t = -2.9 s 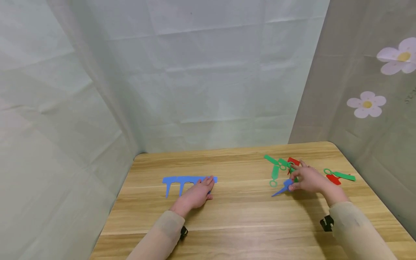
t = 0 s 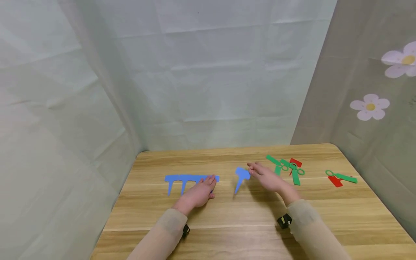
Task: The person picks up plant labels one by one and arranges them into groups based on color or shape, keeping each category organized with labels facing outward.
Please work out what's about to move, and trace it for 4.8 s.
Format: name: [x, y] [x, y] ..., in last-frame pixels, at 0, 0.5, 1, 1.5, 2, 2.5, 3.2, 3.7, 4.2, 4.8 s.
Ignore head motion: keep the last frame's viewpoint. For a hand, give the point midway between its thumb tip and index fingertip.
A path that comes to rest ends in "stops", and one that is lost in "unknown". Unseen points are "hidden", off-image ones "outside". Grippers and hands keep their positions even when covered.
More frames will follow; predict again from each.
blue T-shaped plant label: [241, 177] [234, 180] [229, 181] [227, 181] stops
right hand: [241, 169] [235, 176] [229, 175] [226, 176] stops

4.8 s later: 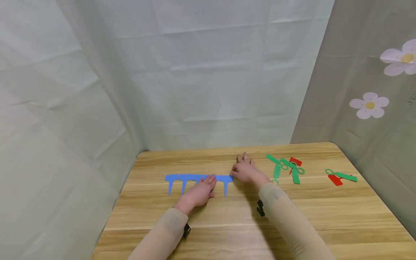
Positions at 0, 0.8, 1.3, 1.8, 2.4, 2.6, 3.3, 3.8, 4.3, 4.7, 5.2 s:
right hand: [224, 175] [224, 175] [225, 174] [226, 174] [238, 173] [245, 174] [259, 175] [264, 179] [273, 178] [276, 175] [271, 169]

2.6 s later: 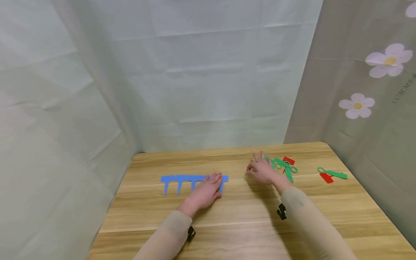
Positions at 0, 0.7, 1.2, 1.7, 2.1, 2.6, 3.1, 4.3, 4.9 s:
right hand: [240, 174] [253, 174] [258, 177] [267, 177] [270, 174] [265, 168] [264, 171] stops

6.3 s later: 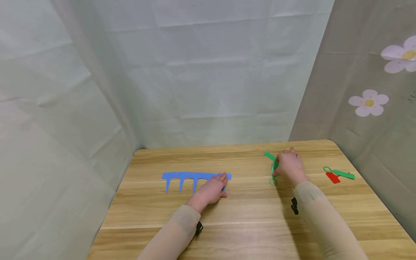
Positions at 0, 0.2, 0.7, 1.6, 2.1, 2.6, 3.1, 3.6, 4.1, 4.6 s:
green ring-ended plant label: [274, 169] [274, 169] [270, 172] [256, 176] [249, 178] [243, 181] [237, 183] stops
right hand: [269, 170] [269, 170] [267, 168] [255, 168] [247, 169] [237, 171] [232, 173] stops

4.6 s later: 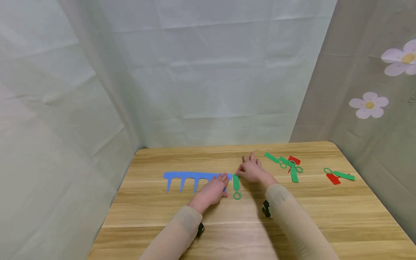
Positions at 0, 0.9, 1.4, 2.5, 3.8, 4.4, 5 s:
right hand: [231, 175] [231, 175] [231, 174] [231, 172] [253, 172] [257, 171] [274, 170]

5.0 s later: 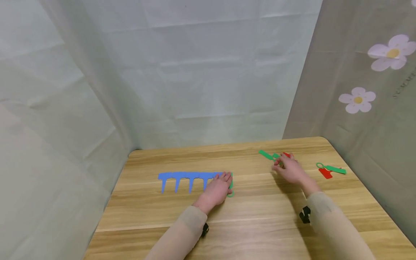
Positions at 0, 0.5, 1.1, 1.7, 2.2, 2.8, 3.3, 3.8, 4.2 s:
right hand: [268, 167] [279, 165] [278, 164] [263, 154] stops

